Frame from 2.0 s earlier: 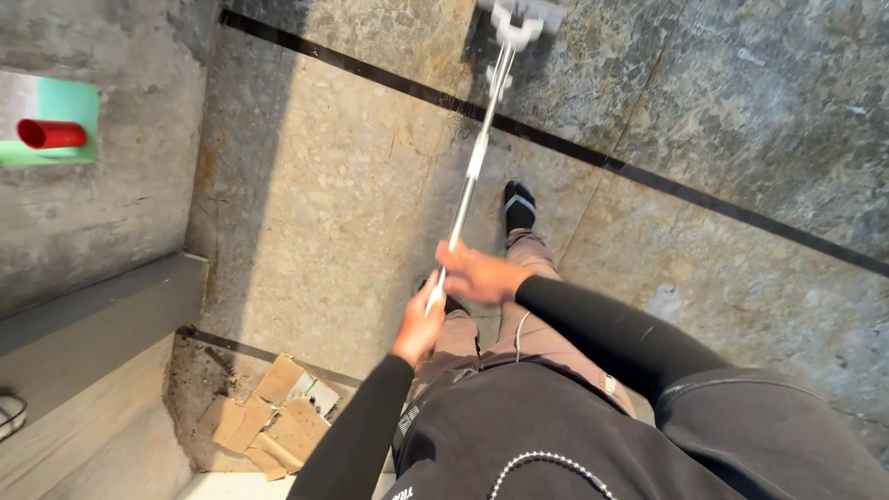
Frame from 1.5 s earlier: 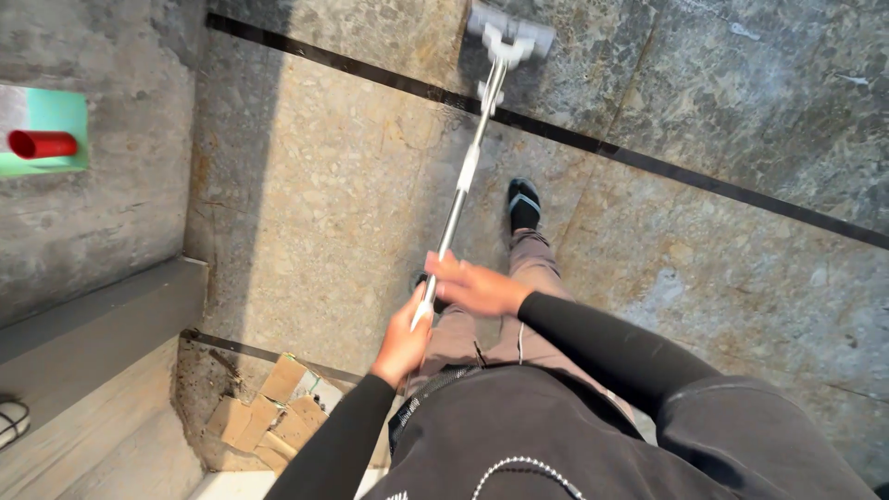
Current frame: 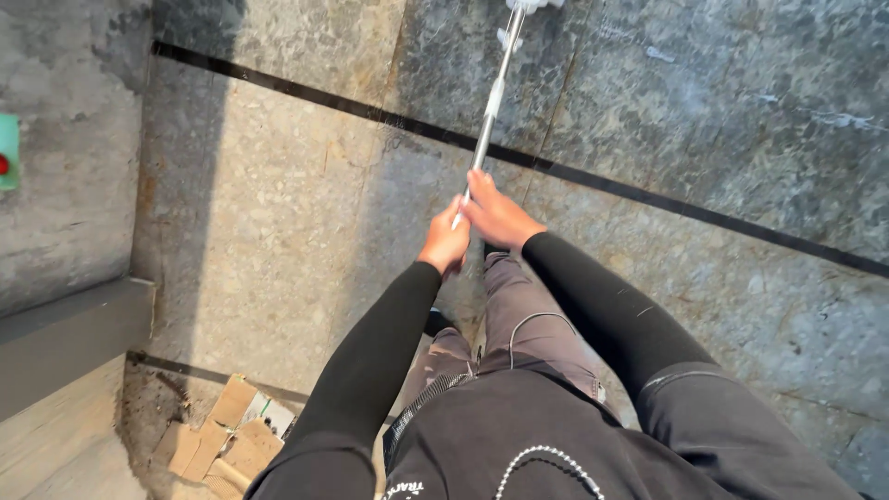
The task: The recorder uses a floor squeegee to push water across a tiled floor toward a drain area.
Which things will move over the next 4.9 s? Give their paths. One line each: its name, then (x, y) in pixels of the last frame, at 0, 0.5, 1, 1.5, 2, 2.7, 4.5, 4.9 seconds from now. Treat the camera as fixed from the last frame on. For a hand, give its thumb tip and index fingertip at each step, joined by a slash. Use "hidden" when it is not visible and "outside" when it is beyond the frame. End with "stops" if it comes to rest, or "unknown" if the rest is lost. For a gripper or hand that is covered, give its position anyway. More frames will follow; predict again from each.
white sponge squeegee mop with metal pole: (495, 97) (492, 155) (464, 283) (602, 66) (560, 187) (573, 290) (705, 301) (749, 337)
left hand: (465, 214)/(461, 194) (460, 283)/(453, 260) (414, 416)/(410, 386) (577, 190)/(560, 172) (503, 311)/(493, 276) (565, 410)/(576, 370) (771, 352)/(777, 331) (836, 450)/(830, 431)
right hand: (462, 203)/(468, 174) (470, 284)/(458, 254) (448, 410)/(422, 380) (600, 210)/(596, 185) (595, 279)/(586, 265) (577, 317)/(590, 331) outside (670, 430)/(665, 435)

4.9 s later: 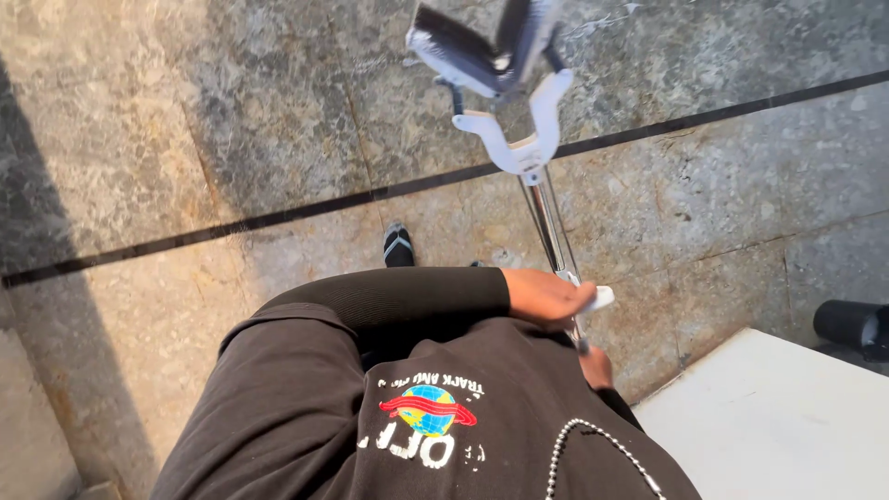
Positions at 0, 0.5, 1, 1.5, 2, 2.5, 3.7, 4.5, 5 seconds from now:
white sponge squeegee mop with metal pole: (554, 243) (636, 226) (585, 229) (621, 229) (633, 232) (607, 186) (411, 149) (427, 218) (470, 324)
left hand: (577, 308)/(573, 295) (599, 373)/(619, 352) (611, 355)/(586, 352) (628, 349)/(607, 339) (618, 348)/(639, 324) (618, 278)/(625, 263) (338, 247)/(341, 234) (405, 284)/(413, 272) (481, 401)/(514, 395)
right hand: (579, 349)/(582, 354) (555, 306)/(555, 313) (572, 308)/(571, 315) (576, 303)/(576, 307) (553, 262)/(553, 267) (554, 281)/(554, 284) (462, 227)/(471, 237) (478, 310)/(475, 292) (516, 438)/(514, 420)

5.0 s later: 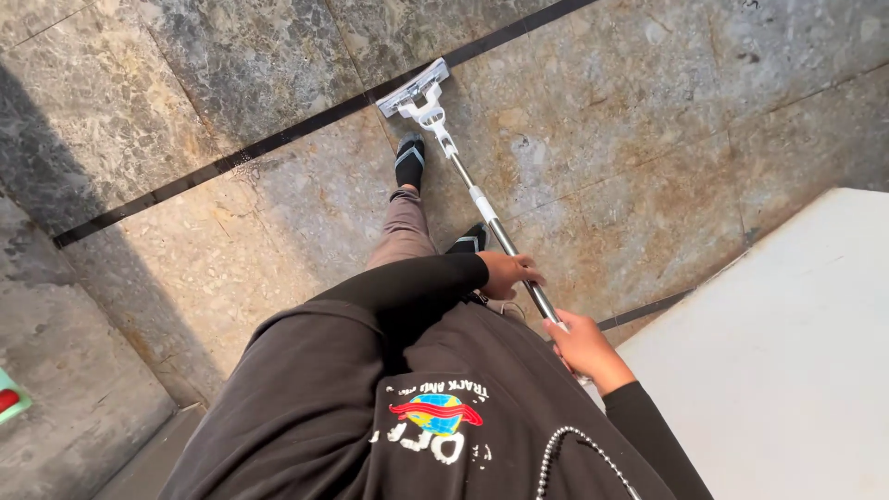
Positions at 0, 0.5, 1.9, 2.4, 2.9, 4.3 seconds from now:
white sponge squeegee mop with metal pole: (483, 206) (415, 84) (478, 164) outside outside outside
left hand: (507, 288)/(543, 278) (473, 182)/(477, 169) (518, 258)/(521, 242) (442, 29)/(453, 9) (453, 59)/(465, 29) outside
right hand: (545, 318)/(542, 301) (494, 231)/(488, 210) (548, 302)/(545, 305) (458, 56)/(459, 59) (474, 59)/(472, 65) outside

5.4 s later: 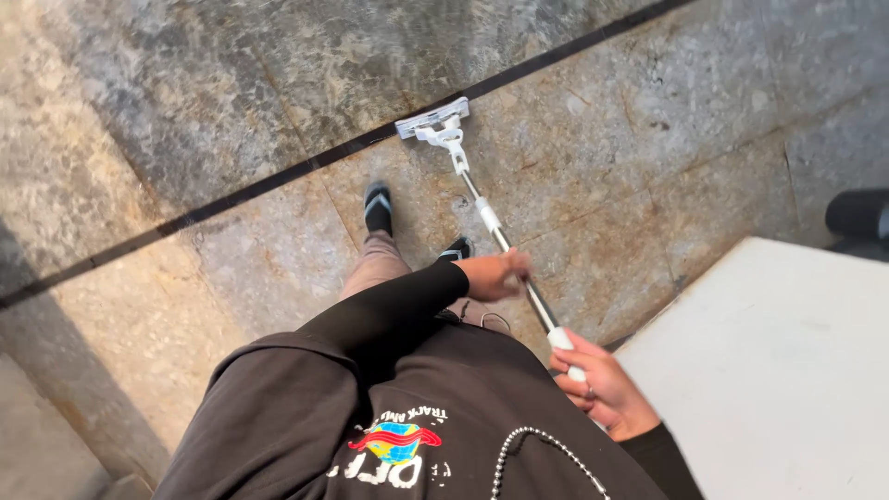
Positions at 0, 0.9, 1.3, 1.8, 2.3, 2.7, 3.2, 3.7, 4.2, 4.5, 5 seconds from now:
white sponge squeegee mop with metal pole: (488, 214) (286, 312) (257, 348) (264, 196) (285, 209) (323, 299) (282, 221) (316, 211) (254, 56) (340, 203) (371, 232)
left hand: (521, 292)/(531, 269) (333, 355)/(361, 357) (282, 459)/(288, 444) (307, 320)/(297, 297) (323, 351)/(316, 333) (377, 434)/(363, 412) (342, 334)/(331, 316) (366, 332)/(353, 320) (323, 170)/(320, 151) (390, 329)/(382, 304) (419, 348)/(412, 329)
right hand: (562, 351)/(556, 347) (328, 383)/(334, 391) (284, 442)/(287, 415) (303, 272)/(283, 263) (352, 278)/(333, 277) (364, 350)/(351, 346) (370, 303)/(369, 296) (373, 235)/(372, 231) (321, 160)/(301, 147) (402, 300)/(377, 296) (420, 324)/(403, 316)

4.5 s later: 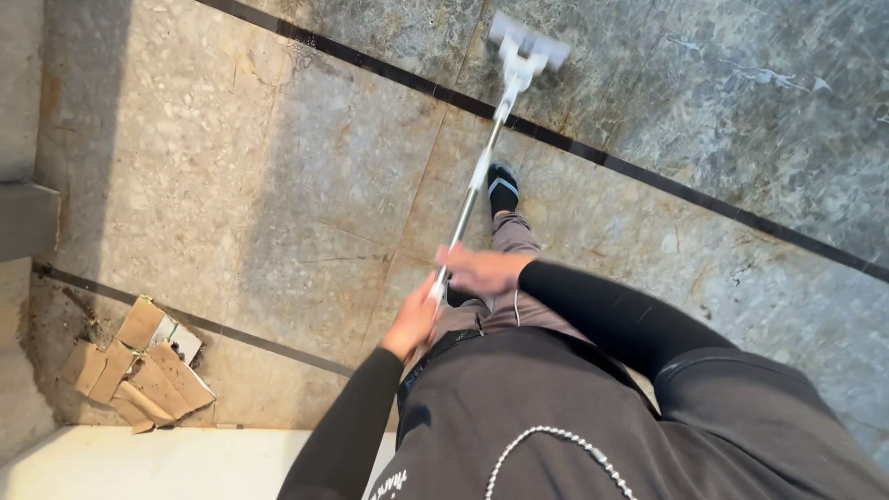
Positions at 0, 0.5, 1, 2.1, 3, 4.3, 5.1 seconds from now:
white sponge squeegee mop with metal pole: (481, 169) (482, 214) (619, 41) (636, 109) (560, 291) (556, 289) (607, 76)
left hand: (430, 300)/(436, 273) (438, 333)/(440, 312) (579, 149)/(585, 140) (595, 226)/(591, 208) (523, 427)/(514, 401) (523, 428)/(514, 398) (575, 198)/(569, 184)
right hand: (455, 284)/(436, 262) (455, 317)/(442, 296) (595, 148)/(580, 136) (588, 229)/(580, 201) (544, 403)/(517, 388) (551, 405)/(520, 390) (572, 197)/(567, 164)

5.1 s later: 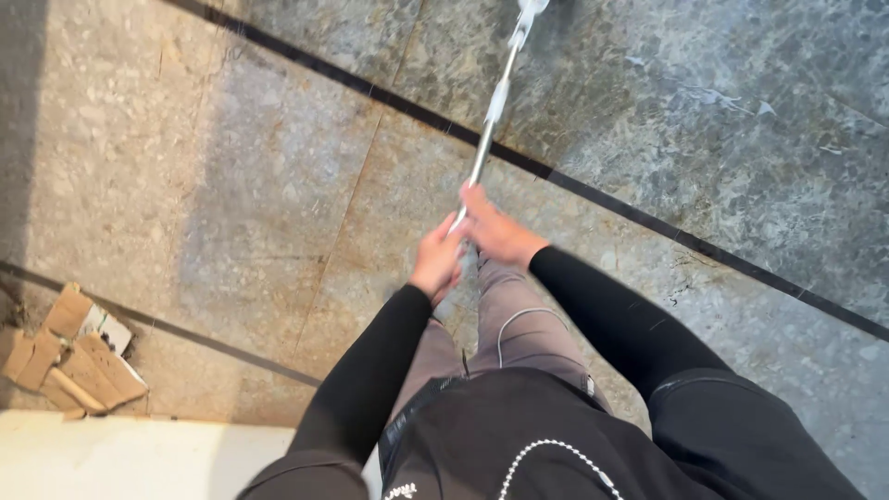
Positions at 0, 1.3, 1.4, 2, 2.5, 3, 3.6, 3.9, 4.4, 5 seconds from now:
white sponge squeegee mop with metal pole: (497, 103) (418, 54) (383, 100) (324, 182) (416, 12) (295, 273) (388, 141) (466, 28) (419, 166) (394, 310)
left hand: (459, 228)/(461, 211) (379, 182)/(386, 167) (347, 233)/(354, 215) (270, 309)/(285, 291) (369, 128)/(383, 131) (218, 390)/(239, 373) (346, 222)/(355, 214) (422, 121)/(429, 116) (367, 278)/(370, 257) (335, 427)/(340, 402)
right hand: (462, 225)/(462, 189) (386, 182)/(383, 166) (358, 235)/(350, 215) (281, 305)/(277, 290) (367, 139)/(366, 130) (241, 393)/(239, 382) (334, 253)/(337, 226) (447, 191)/(445, 177) (404, 285)/(395, 256) (374, 410)/(369, 374)

